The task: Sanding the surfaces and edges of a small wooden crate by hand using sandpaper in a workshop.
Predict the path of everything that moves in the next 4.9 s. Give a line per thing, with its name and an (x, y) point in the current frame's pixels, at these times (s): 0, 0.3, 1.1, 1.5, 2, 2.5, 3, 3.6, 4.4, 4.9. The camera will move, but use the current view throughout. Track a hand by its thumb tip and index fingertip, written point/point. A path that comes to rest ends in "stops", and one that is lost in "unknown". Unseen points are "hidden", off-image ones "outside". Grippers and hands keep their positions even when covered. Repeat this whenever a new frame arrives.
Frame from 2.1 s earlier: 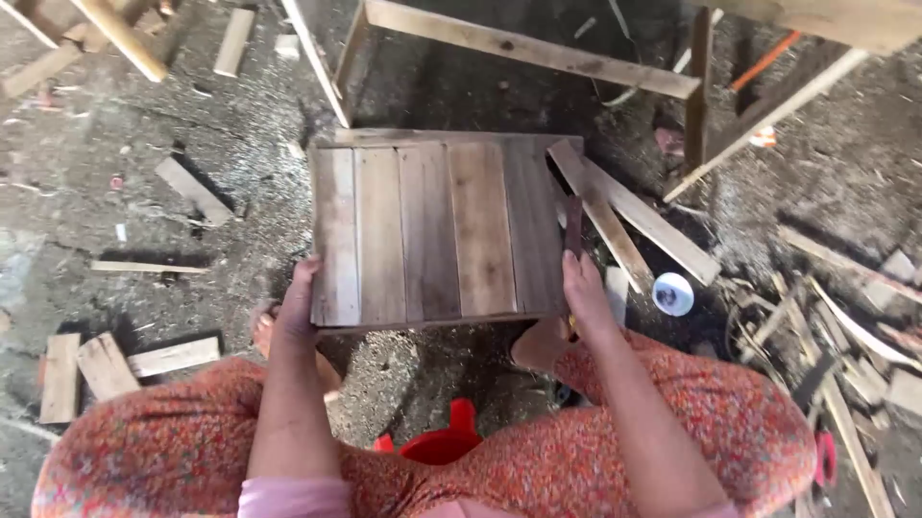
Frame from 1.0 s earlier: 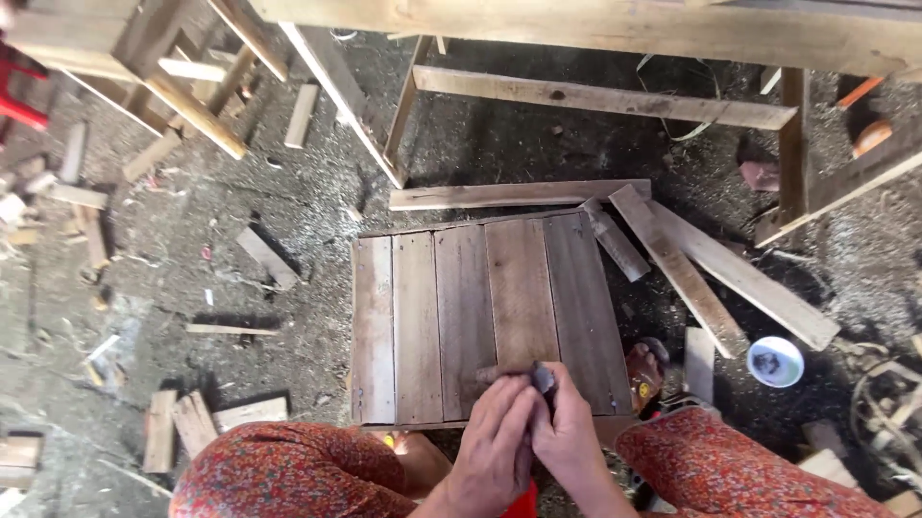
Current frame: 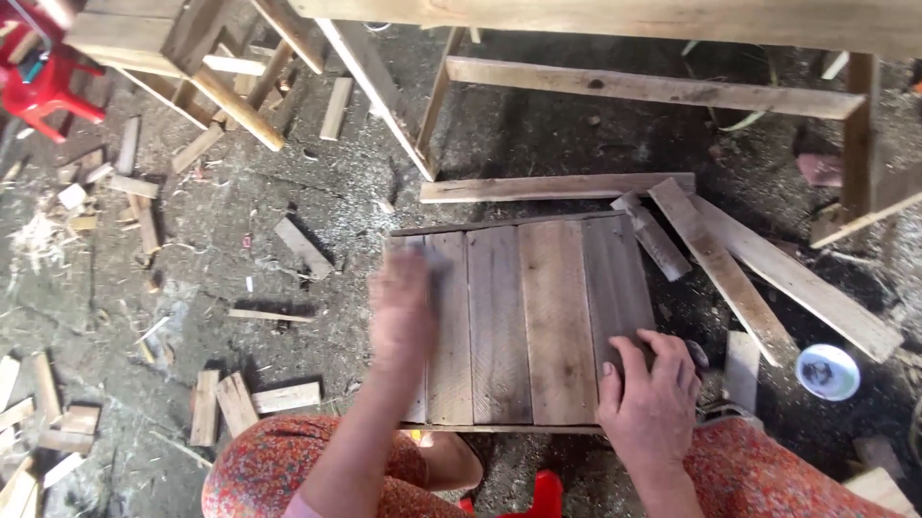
folded piece of sandpaper: (415, 256) (513, 340) (327, 378) (526, 401) (490, 367) (583, 212) (626, 251) (643, 405) (622, 421) (446, 411)
left hand: (425, 290)/(426, 262) (488, 369)/(516, 337) (336, 406)/(335, 381) (481, 428)/(511, 394) (456, 420)/(501, 375) (567, 250)/(599, 227) (589, 282)/(626, 260) (590, 417)/(630, 398) (601, 454)/(628, 437) (420, 453)/(449, 422)
right hand: (610, 367)/(618, 343) (611, 367)/(620, 343) (611, 364)/(618, 341) (611, 360)/(618, 338) (611, 358)/(613, 340) (629, 365)/(627, 339) (708, 386)/(709, 359) (762, 387)/(751, 348) (730, 369)/(730, 343) (715, 367)/(722, 343)

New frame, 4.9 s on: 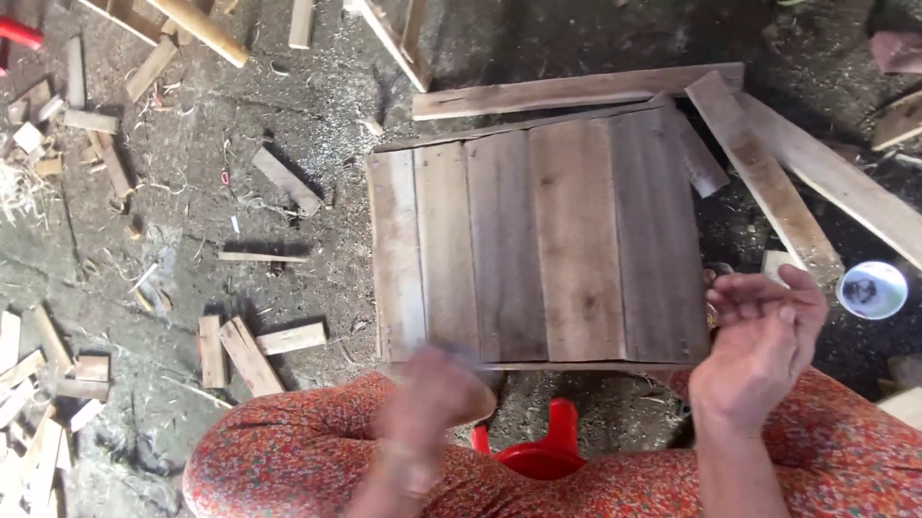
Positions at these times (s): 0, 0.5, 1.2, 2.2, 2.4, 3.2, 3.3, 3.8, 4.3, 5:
small slatted wooden crate: (536, 242) (529, 247) (539, 249) (541, 260) (534, 260) (531, 258) (534, 261) (528, 248) (530, 251) (514, 248)
folded piece of sandpaper: (452, 357) (292, 338) (401, 229) (372, 249) (375, 341) (473, 388) (415, 397) (536, 368) (571, 407) (756, 363)
left hand: (428, 400)/(457, 367) (284, 355)/(291, 345) (386, 264)/(422, 224) (377, 265)/(404, 283) (383, 358)/(407, 364) (470, 408)/(475, 386) (424, 399)/(428, 394) (560, 372)/(550, 378) (565, 400)/(557, 397) (408, 296)/(368, 255)
right hand: (775, 306)/(786, 276) (764, 309)/(778, 278) (733, 304)/(743, 277) (708, 297)/(699, 271) (693, 297)/(683, 271) (676, 305)/(669, 278) (675, 309)/(668, 283) (658, 298)/(651, 276) (667, 320)/(661, 294) (735, 370)/(749, 358)

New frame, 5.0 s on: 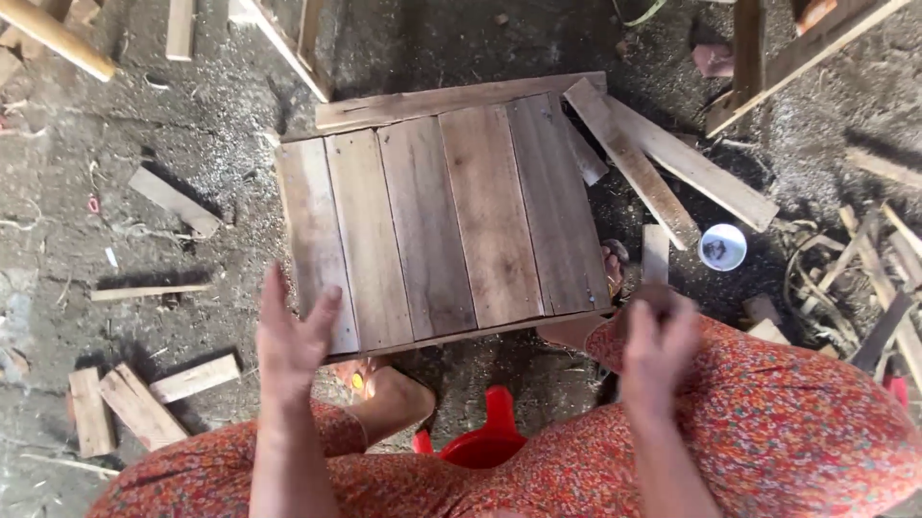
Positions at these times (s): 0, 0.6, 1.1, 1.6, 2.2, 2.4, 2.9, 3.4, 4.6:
small slatted wooden crate: (439, 227) (416, 182) (414, 168) (416, 175) (428, 182) (418, 181) (389, 217) (382, 224) (385, 245)
folded piece of sandpaper: (651, 302) (616, 122) (576, 144) (599, 156) (624, 169) (587, 203) (534, 237) (518, 122) (586, 156)
left hand: (340, 282)/(291, 250) (287, 256)/(313, 237) (286, 238)/(313, 225) (290, 262)/(318, 228) (305, 271)/(325, 234) (283, 253)/(301, 200) (360, 227)/(294, 184) (370, 228)/(315, 189) (268, 349)/(225, 347)
right hand: (637, 311)/(646, 301) (595, 138)/(608, 140) (555, 179)/(548, 166) (509, 230)/(484, 232) (608, 191)/(613, 169) (584, 218)/(574, 208) (534, 253)/(525, 237) (517, 157)/(513, 139) (585, 166)/(576, 162)

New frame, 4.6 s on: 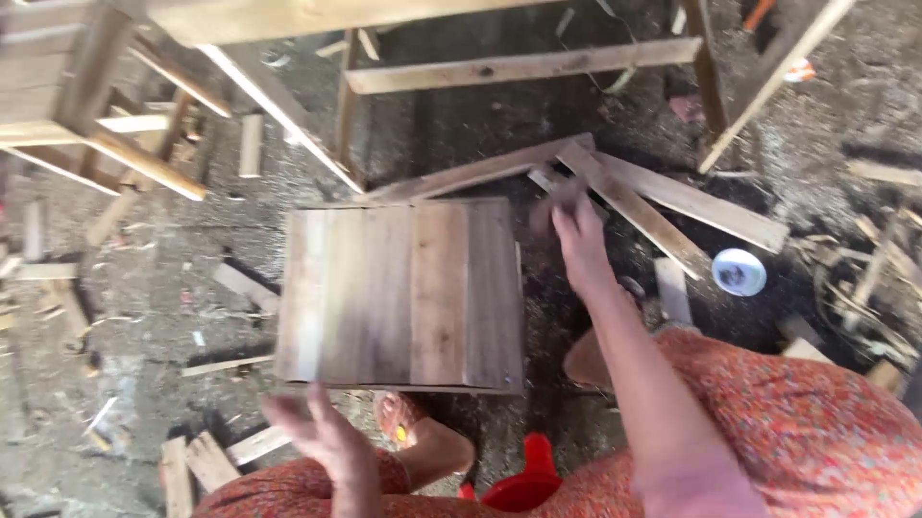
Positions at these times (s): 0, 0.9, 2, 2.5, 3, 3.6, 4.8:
small slatted wooden crate: (401, 295) (388, 290) (401, 277) (400, 270) (394, 265) (394, 268) (404, 261)
folded piece of sandpaper: (556, 204) (497, 165) (441, 150) (482, 158) (491, 240) (499, 386) (512, 348)
left hand: (312, 384)/(280, 386) (312, 251)/(311, 265) (361, 275)/(317, 239) (469, 392)/(455, 309) (469, 387)/(454, 305) (468, 389)/(451, 309) (449, 389)/(447, 332)
right hand: (557, 212)/(549, 210) (495, 182)/(493, 162) (468, 168)/(456, 167) (483, 180)/(484, 156) (491, 270)/(491, 246) (498, 389)/(492, 369) (494, 371)/(496, 350)

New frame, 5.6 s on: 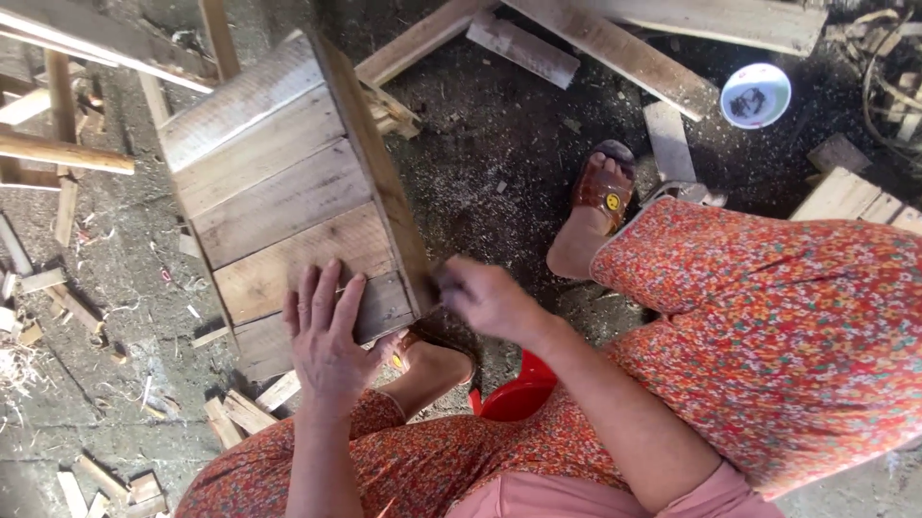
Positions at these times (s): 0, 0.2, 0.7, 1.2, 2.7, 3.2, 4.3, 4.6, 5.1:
small slatted wooden crate: (292, 209) (298, 205) (298, 218) (284, 214) (383, 215) (348, 182) (321, 187) (320, 192) (339, 188)
folded piece of sandpaper: (445, 283) (467, 237) (418, 208) hidden (522, 156) (467, 144) (307, 284) (264, 321) (363, 405)
left hand: (398, 331)/(361, 277) (312, 328)/(247, 296) (267, 310)/(229, 288) (213, 306)/(229, 298) (270, 324)/(267, 300) (259, 278)/(252, 256) (221, 311)/(253, 271) (211, 312)/(242, 269) (239, 318)/(263, 284)
right hand: (442, 298)/(444, 286) (454, 264)/(451, 255) (410, 212)/(401, 194) (376, 224)/(366, 222) (507, 171)/(508, 154) (454, 166)/(464, 142) (297, 247)/(284, 246) (282, 311)/(260, 316) (379, 411)/(345, 408)

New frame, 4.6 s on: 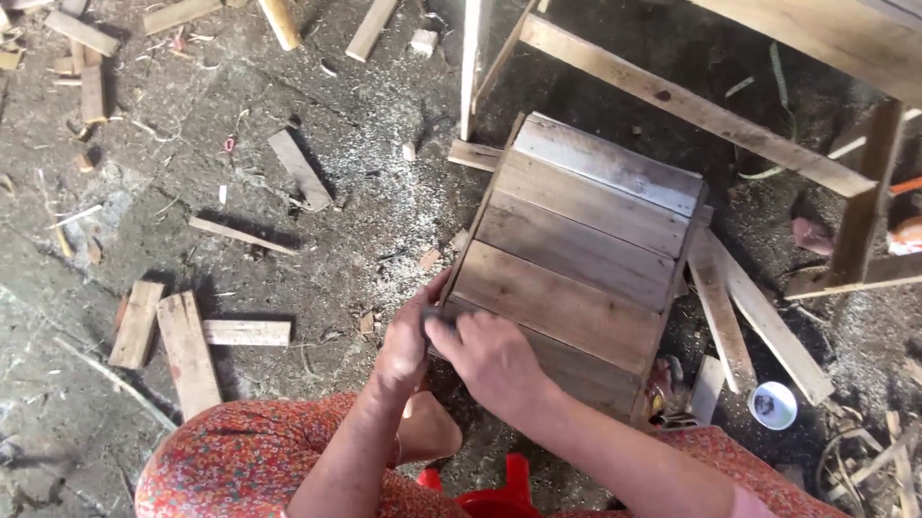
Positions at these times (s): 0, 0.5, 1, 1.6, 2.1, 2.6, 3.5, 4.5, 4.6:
small slatted wooden crate: (569, 266) (565, 267) (582, 275) (585, 271) (592, 268) (585, 272) (581, 270) stops
folded piece of sandpaper: (436, 315) (466, 450) (517, 396) (552, 366) (441, 314) (418, 409) (432, 389) (447, 361) (452, 361)
left hand: (429, 283)/(462, 265) (419, 296)/(436, 278) (521, 427)/(515, 411) (556, 396)/(562, 353) (458, 348)/(460, 310) (436, 410)/(438, 400) (426, 384)/(423, 377) (443, 342)/(442, 344) (441, 343)/(438, 343)
right hand: (462, 321)/(435, 308) (481, 468)/(445, 440) (525, 416)/(516, 398) (629, 315)/(628, 302) (622, 319)/(615, 302) (628, 317)/(620, 302) (629, 318)/(619, 305) (623, 315)/(615, 308) (623, 314)/(615, 307)

